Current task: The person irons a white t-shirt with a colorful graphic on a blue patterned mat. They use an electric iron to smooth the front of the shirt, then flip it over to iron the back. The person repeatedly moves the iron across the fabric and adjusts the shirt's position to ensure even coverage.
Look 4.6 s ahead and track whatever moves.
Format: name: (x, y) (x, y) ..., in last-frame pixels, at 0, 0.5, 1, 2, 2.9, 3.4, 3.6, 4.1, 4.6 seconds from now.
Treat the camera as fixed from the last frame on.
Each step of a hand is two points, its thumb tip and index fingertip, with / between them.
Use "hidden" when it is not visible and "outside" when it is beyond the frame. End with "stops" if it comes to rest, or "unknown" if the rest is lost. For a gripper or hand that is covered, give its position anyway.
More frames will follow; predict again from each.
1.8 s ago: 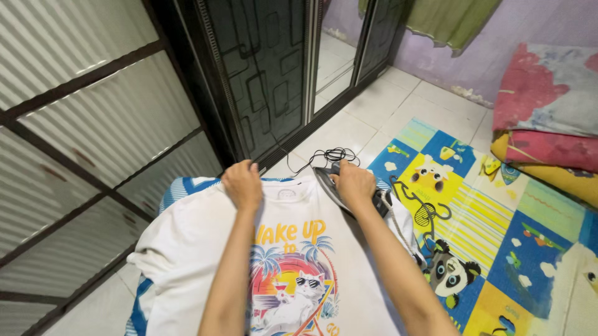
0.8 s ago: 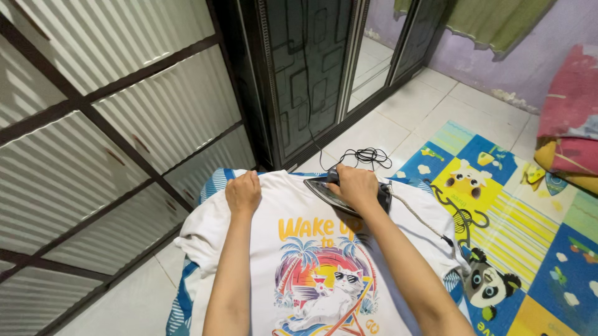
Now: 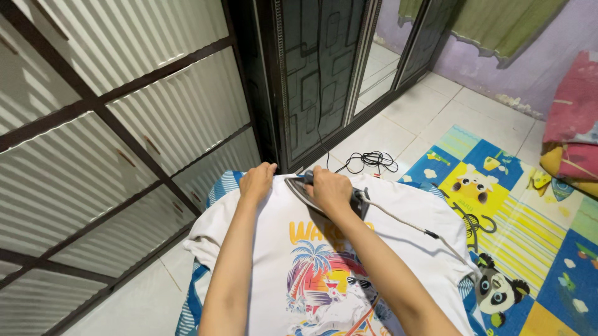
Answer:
white graphic t-shirt: (322, 266) (327, 261) (329, 259) (331, 258) (332, 259) (328, 256) (324, 259) (320, 276) (323, 279)
electric iron: (322, 196) (327, 205) (310, 193) (296, 189) (297, 189) (275, 190) (291, 205) (283, 206) (311, 223)
left hand: (274, 165)/(270, 173) (244, 186)/(237, 194) (235, 187)/(230, 197) (231, 185)/(230, 195) (228, 186)/(228, 196) (224, 193)/(216, 189) (249, 227)/(233, 210) (229, 268)/(199, 261) (214, 281)/(196, 278)
right hand: (306, 188)/(320, 178) (307, 196)/(323, 186) (291, 181)/(306, 172) (277, 181)/(292, 170) (277, 183)/(293, 172) (255, 184)/(267, 173) (274, 200)/(287, 188) (263, 201)/(276, 187) (295, 222)/(304, 206)

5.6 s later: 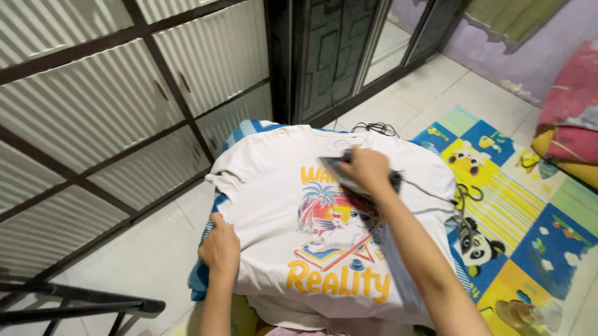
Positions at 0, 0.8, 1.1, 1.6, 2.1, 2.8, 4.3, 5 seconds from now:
electric iron: (358, 175) (392, 181) (403, 200) (387, 171) (415, 194) (428, 214) (411, 176) (420, 202)
left hand: (231, 225)/(217, 220) (348, 179)/(334, 158) (346, 179)/(333, 158) (345, 175)/(331, 154) (364, 167)/(348, 147) (387, 184)/(381, 160) (369, 172)/(366, 152) (370, 174)/(365, 153)
right hand: (340, 166)/(355, 157) (376, 164)/(394, 160) (386, 181)/(404, 179) (373, 154)/(390, 151) (399, 174)/(419, 172) (418, 196)/(436, 198) (405, 157)/(419, 155) (412, 184)/(426, 184)

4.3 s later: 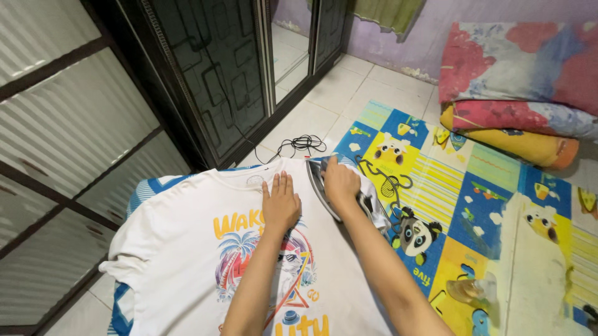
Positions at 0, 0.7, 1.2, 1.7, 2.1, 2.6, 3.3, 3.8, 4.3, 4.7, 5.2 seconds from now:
electric iron: (334, 189) (347, 214) (339, 205) (343, 239) (313, 222) (304, 182) (285, 188) (255, 186) (272, 191) (248, 182) (299, 182)
left hand: (295, 195)/(287, 176) (296, 198)/(286, 177) (289, 217)/(278, 195) (215, 246)/(198, 226) (202, 246)/(182, 229) (201, 244)/(177, 226) (225, 195)/(211, 179) (212, 195)/(197, 178) stops
right hand: (322, 172)/(335, 167) (334, 198)/(348, 195) (328, 189)/(340, 182) (328, 235)/(342, 220) (300, 222)/(311, 206) (288, 178)/(300, 162) (274, 191)/(282, 174) (238, 183)/(248, 169) (258, 192)/(268, 175) (232, 176)/(240, 164) (285, 172)/(300, 163)

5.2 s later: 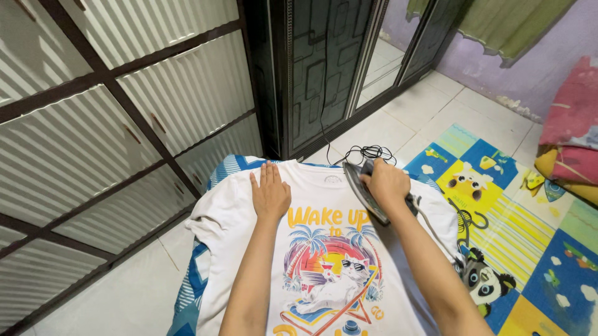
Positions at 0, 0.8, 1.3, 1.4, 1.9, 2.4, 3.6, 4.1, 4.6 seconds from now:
white graphic t-shirt: (325, 254) (325, 254) (325, 254) (325, 254) (325, 254) (325, 254) (343, 200) (334, 225) (323, 271)
electric iron: (372, 191) (417, 266) (529, 325) (528, 319) (482, 288) (474, 304) (484, 288) stops
left hand: (284, 183)/(272, 163) (358, 223)/(349, 198) (418, 239)/(400, 207) (417, 240)/(399, 207) (414, 243)/(397, 210) (396, 235)/(382, 203) (328, 182)/(316, 189) (312, 179)/(301, 173) (220, 208)/(209, 195)
right hand: (360, 177)/(378, 172) (411, 263)/(430, 241) (539, 314)/(565, 320) (537, 314)/(562, 325) (479, 301)/(496, 308) (469, 317)/(498, 323) (395, 186)/(398, 184) (412, 201)/(413, 194) (429, 222)/(434, 220)

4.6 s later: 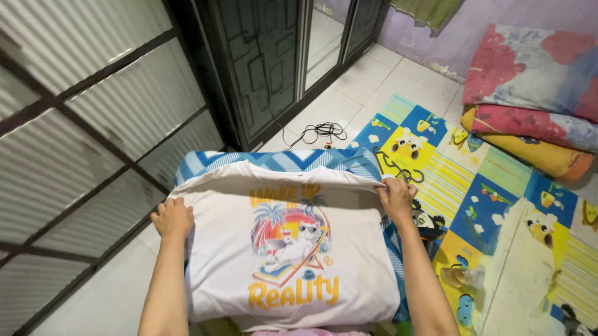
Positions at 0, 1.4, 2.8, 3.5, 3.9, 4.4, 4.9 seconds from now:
white graphic t-shirt: (290, 245) (258, 273) (293, 224) (294, 228) (290, 157) (282, 175) (296, 232)
left hand: (194, 208)/(181, 198) (255, 319)/(237, 251) (250, 232)/(231, 216) (193, 231)/(202, 223) (179, 143)/(173, 138) (126, 166)/(111, 155) (199, 278)/(194, 269)
right hand: (377, 188)/(381, 185) (302, 109)/(293, 112) (356, 224)/(365, 208) (406, 233)/(393, 223) (406, 122)/(390, 124) (459, 139)/(442, 132) (398, 253)/(393, 256)

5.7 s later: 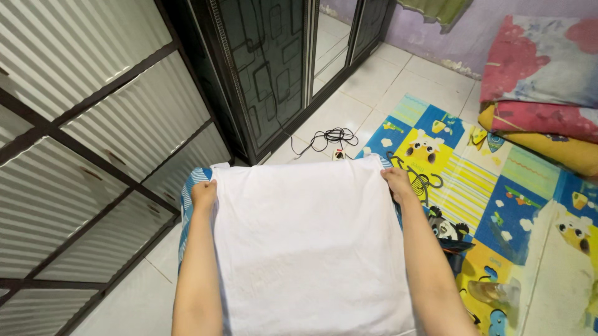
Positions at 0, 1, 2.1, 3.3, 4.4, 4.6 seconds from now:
white graphic t-shirt: (308, 247) (299, 243) (299, 238) (286, 246) stops
electric iron: (454, 252) (454, 252) (454, 252) (447, 248) (393, 268) (391, 278)
left hand: (216, 178)/(216, 189) (201, 261)/(195, 275) (199, 293)/(180, 292) (349, 282)/(332, 250) (340, 256)/(327, 231) (340, 257)/(324, 232)
right hand: (379, 168)/(379, 170) (402, 253)/(404, 244) (414, 282)/(429, 271) (440, 253)/(453, 252) (391, 253)/(409, 251) (382, 264)/(401, 263)

